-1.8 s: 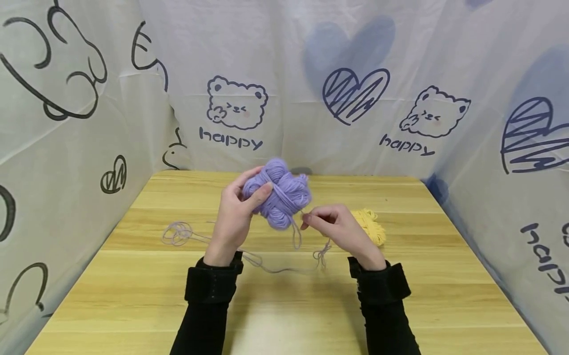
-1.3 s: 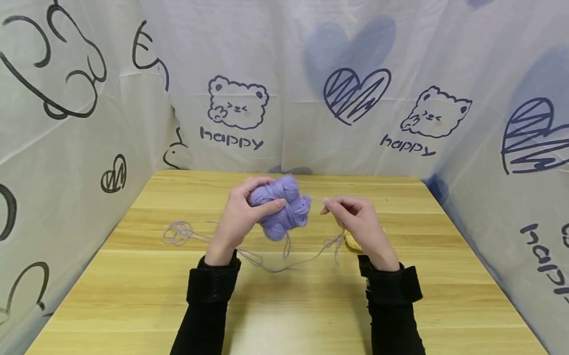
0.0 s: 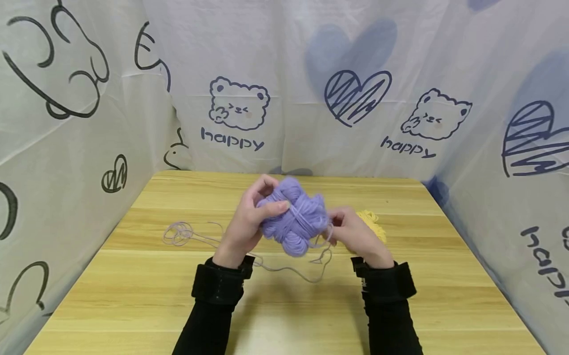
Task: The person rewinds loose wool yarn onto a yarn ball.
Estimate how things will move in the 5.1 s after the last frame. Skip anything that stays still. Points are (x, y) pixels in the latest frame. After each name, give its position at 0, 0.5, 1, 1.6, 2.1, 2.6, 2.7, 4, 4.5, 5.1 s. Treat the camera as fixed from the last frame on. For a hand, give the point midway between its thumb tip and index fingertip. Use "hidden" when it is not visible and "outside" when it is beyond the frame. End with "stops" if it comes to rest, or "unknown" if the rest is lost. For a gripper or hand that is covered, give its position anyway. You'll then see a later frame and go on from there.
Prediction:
purple yarn ball: (293, 216) (292, 213) (285, 190) (305, 236) (297, 211) (292, 201) (292, 211) (298, 253) (295, 216) (294, 217)
left hand: (282, 199) (292, 196) (267, 182) (296, 215) (288, 200) (271, 189) (276, 197) (294, 234) (288, 206) (278, 203)
right hand: (315, 231) (320, 210) (300, 237) (321, 218) (318, 224) (309, 238) (314, 238) (318, 238) (314, 231) (316, 235)

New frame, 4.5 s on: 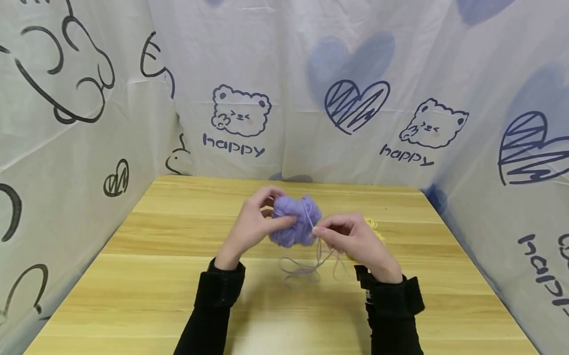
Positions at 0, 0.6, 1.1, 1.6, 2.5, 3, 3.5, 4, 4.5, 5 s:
purple yarn ball: (295, 221) (294, 221) (298, 235) (292, 203) (295, 222) (293, 206) (298, 246) (291, 215) (290, 216) (294, 247)
left hand: (288, 210) (278, 207) (296, 222) (272, 192) (288, 209) (272, 194) (294, 230) (283, 203) (273, 200) (295, 230)
right hand: (313, 236) (316, 240) (320, 224) (306, 243) (315, 230) (307, 241) (319, 225) (307, 234) (311, 240) (318, 221)

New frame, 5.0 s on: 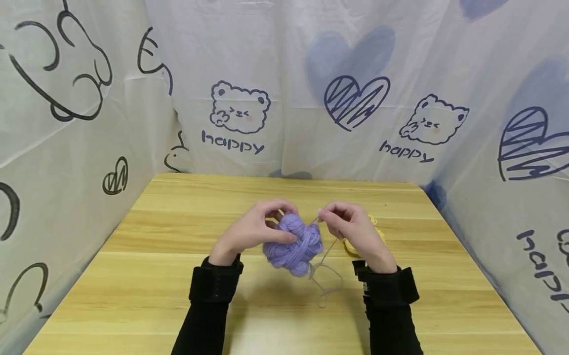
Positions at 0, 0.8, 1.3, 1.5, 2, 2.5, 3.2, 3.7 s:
purple yarn ball: (293, 245) (289, 203) (291, 251) (291, 234) (290, 211) (292, 250) (289, 205) hidden
left hand: (294, 228) (269, 191) (293, 231) (289, 218) (272, 196) (291, 231) (274, 194) unknown
right hand: (318, 219) (307, 243) (320, 222) (317, 222) (308, 243) (318, 224) (302, 242) unknown

